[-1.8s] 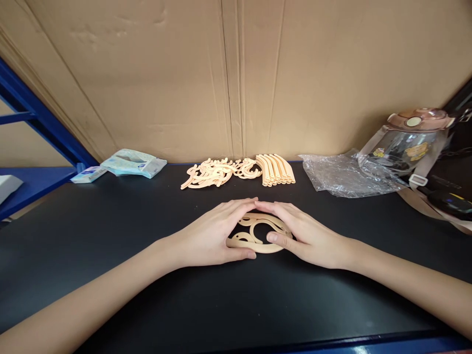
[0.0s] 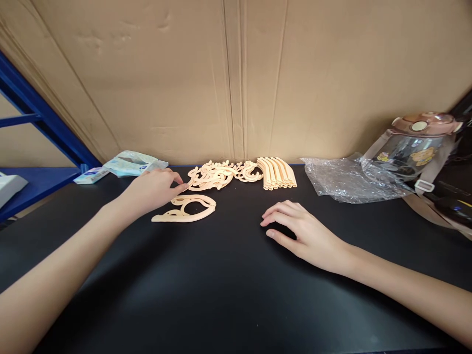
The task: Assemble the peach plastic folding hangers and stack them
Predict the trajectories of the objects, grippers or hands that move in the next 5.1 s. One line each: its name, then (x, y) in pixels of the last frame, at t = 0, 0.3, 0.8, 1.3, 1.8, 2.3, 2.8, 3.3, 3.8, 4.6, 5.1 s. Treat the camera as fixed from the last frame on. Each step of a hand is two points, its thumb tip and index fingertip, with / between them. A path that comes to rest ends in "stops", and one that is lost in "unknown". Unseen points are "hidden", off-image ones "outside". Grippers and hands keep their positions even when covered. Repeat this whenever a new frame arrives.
peach S-shaped hanger extension: hidden hidden (179, 165) (198, 151) (266, 209) (262, 219) (261, 226) (260, 225) (257, 222) stops
peach S-shaped hanger extension: hidden hidden (184, 169) (202, 160) (265, 219) (262, 226) stops
left hand: (190, 185)/(182, 188) (186, 189)/(182, 193) (177, 173)/(174, 175) (188, 167)/(184, 168) (245, 217)/(237, 221) (249, 219)/(245, 221) (248, 238)/(247, 237) (239, 230)/(244, 229) (244, 227)/(242, 224) (250, 176)/(250, 176) (257, 185)/(252, 188)
right hand: (269, 231)/(264, 230) (270, 233)/(265, 231) (269, 233)/(264, 232) (270, 232)/(264, 230) (284, 196)/(275, 198) (273, 211)/(271, 214) (270, 216)/(269, 218) (271, 222)/(269, 218) (276, 205)/(271, 212) (281, 208)/(277, 214) (288, 199)/(282, 203)

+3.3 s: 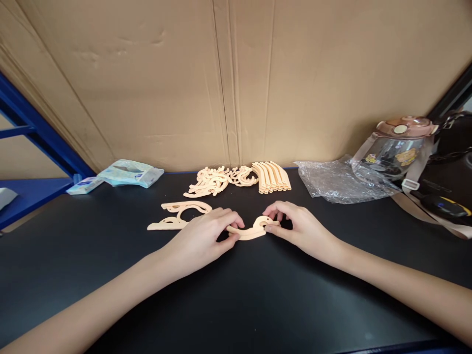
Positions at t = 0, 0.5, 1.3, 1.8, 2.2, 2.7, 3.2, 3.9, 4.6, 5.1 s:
peach S-shaped hanger extension: (256, 228) (253, 226) (255, 223) (255, 223) (255, 223) (255, 223) (255, 219) (270, 248) (268, 244) (259, 259)
peach S-shaped hanger extension: (257, 233) (257, 232) (257, 231) (257, 231) (257, 231) (257, 231) (256, 230) (271, 260) (265, 257) (268, 280)
peach hanger hook: hidden hidden (250, 175) (251, 177) (246, 213) (244, 227) (243, 237) (256, 271) (254, 269) (251, 271)
curved peach hanger arm: hidden hidden hidden hidden hidden (277, 174) (278, 166) (260, 204) (256, 206) (257, 206)
curved peach hanger arm: hidden hidden hidden hidden hidden (279, 173) (280, 165) (258, 198) (254, 200) (258, 199)
left hand: (235, 234)/(240, 233) (239, 230)/(238, 227) (245, 180)/(245, 181) (252, 189)/(246, 192) (250, 234)/(249, 237) (244, 241)/(246, 245) (246, 250)/(257, 232) (254, 283)/(268, 265) (257, 289)/(265, 262) (240, 225)/(246, 214)
right hand: (266, 225)/(264, 221) (271, 208)/(266, 215) (275, 211)/(272, 216) (281, 202)/(276, 206) (286, 172)/(287, 170) (270, 172)/(277, 165) (276, 166)/(279, 159) (272, 207)/(260, 201) (267, 214)/(259, 210) (262, 239)/(245, 241)

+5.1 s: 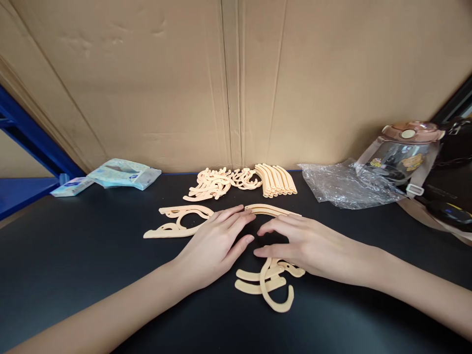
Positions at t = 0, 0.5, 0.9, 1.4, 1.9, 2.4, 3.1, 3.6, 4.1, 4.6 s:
peach hanger hook: (265, 287) (265, 287) (260, 314) (277, 227) (260, 199) (254, 211) (263, 220) (257, 223) (262, 201) (263, 199)
curved peach hanger arm: (268, 212) (266, 225) (269, 229) (268, 235) (255, 209) (224, 239) (240, 239) (222, 234) (234, 240) (236, 237)
left hand: (250, 235)/(256, 221) (243, 229)/(241, 230) (239, 226)/(238, 231) (236, 224)/(236, 229) (225, 202)/(227, 202) (224, 199)/(233, 198) (247, 237)/(251, 212) (251, 240)/(258, 223) (255, 247)/(261, 241) (253, 248)/(270, 240)
right hand: (275, 250)/(256, 252) (277, 261)/(264, 264) (264, 291)/(246, 292) (278, 221)/(271, 223) (279, 207)/(277, 207) (280, 209)/(265, 216) (271, 235)/(261, 230) (269, 254)/(257, 243) (269, 236)/(263, 227) (268, 227)/(262, 222)

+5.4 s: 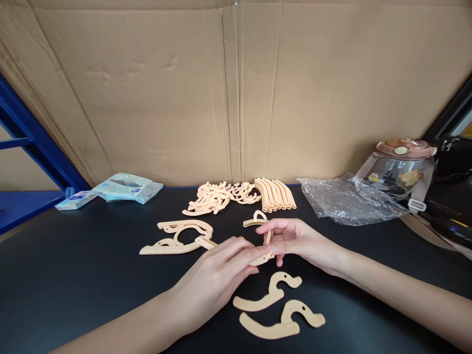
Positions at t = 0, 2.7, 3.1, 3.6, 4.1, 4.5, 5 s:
peach hanger hook: (264, 219) (268, 221) (270, 223) (253, 211) (249, 209) (251, 214) (256, 220)
curved peach hanger arm: (235, 255) (226, 257) (243, 268) (214, 256) (209, 256) (208, 258) (210, 260)
curved peach hanger arm: (270, 223) (270, 223) (270, 223) (272, 223) (271, 229) (265, 245) (265, 247)
left hand: (253, 267)/(274, 251) (257, 309)/(266, 285) (252, 266)/(262, 260) (237, 249)/(242, 243) (238, 242)/(238, 244) (243, 241)/(249, 248) (253, 256)/(262, 257)
right hand: (266, 251)/(256, 235) (268, 253)/(258, 235) (270, 248)/(275, 229) (274, 231)/(269, 222) (279, 225)/(281, 239) (267, 248)/(269, 247) (269, 249)/(270, 246)

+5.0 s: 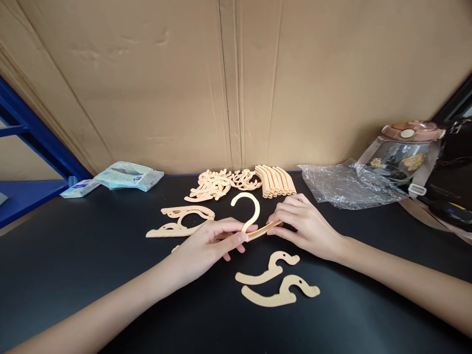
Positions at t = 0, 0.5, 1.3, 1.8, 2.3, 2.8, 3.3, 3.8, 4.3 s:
peach hanger hook: (256, 204) (257, 204) (256, 200) (263, 208) (263, 208) (273, 196) (267, 204) (270, 214) (270, 218)
curved peach hanger arm: (212, 240) (212, 241) (209, 246) (205, 251) (207, 250) (260, 246) (265, 237) (273, 239) (272, 236)
curved peach hanger arm: (265, 229) (265, 230) (268, 233) (271, 223) (271, 211) (280, 195) (269, 196) (269, 207) (266, 207)
left hand: (253, 235)/(262, 238) (252, 233)/(257, 239) (239, 230)/(250, 232) (240, 241)/(257, 231) (242, 246)/(261, 228) (249, 251)/(263, 236) (243, 238)/(254, 231) (246, 243)/(261, 235) (261, 276)/(266, 275)
right hand: (268, 230)/(270, 227) (268, 232)/(269, 229) (267, 235)/(276, 234) (267, 229)/(270, 208) (271, 226)/(262, 205) (279, 213)/(274, 215) (290, 210)/(273, 216) (286, 207)/(274, 213) (267, 246)/(263, 238)

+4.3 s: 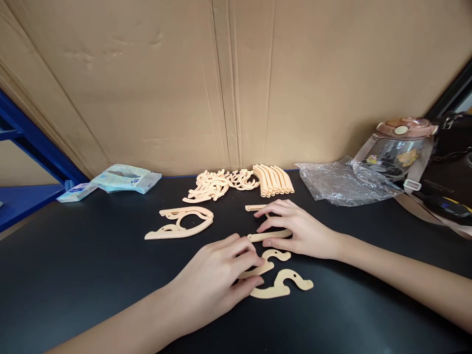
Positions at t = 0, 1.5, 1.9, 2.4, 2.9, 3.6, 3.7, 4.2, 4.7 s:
peach S-shaped hanger extension: (264, 265) (239, 243) (242, 247) (241, 256) (242, 258) (242, 263) (242, 263) (252, 229) (253, 238)
peach hanger hook: (268, 217) (266, 222) (267, 224) (266, 228) hidden hidden hidden (264, 223) hidden
curved peach hanger arm: (270, 235) (268, 241) (269, 243) (268, 248) (270, 251) (269, 253) (269, 253) (270, 248) (267, 255)
curved peach hanger arm: (263, 206) (259, 211) (259, 213) (257, 218) (258, 219) (258, 219) (258, 220) (256, 216) (259, 207)
left hand: (259, 275)/(264, 274) (252, 248)/(229, 259) (248, 252)/(231, 262) (251, 257)/(233, 262) (253, 261)/(233, 264) (254, 262)/(236, 266) (252, 260)/(237, 268) (223, 245)/(249, 245) (256, 266)/(245, 260)
right hand: (265, 245)/(260, 237) (268, 251)/(259, 243) (267, 255)/(259, 245) (269, 261)/(260, 252) (271, 264)/(260, 250) (270, 263)/(259, 251) (270, 265)/(260, 251) (272, 223)/(262, 229) (270, 215)/(263, 219)

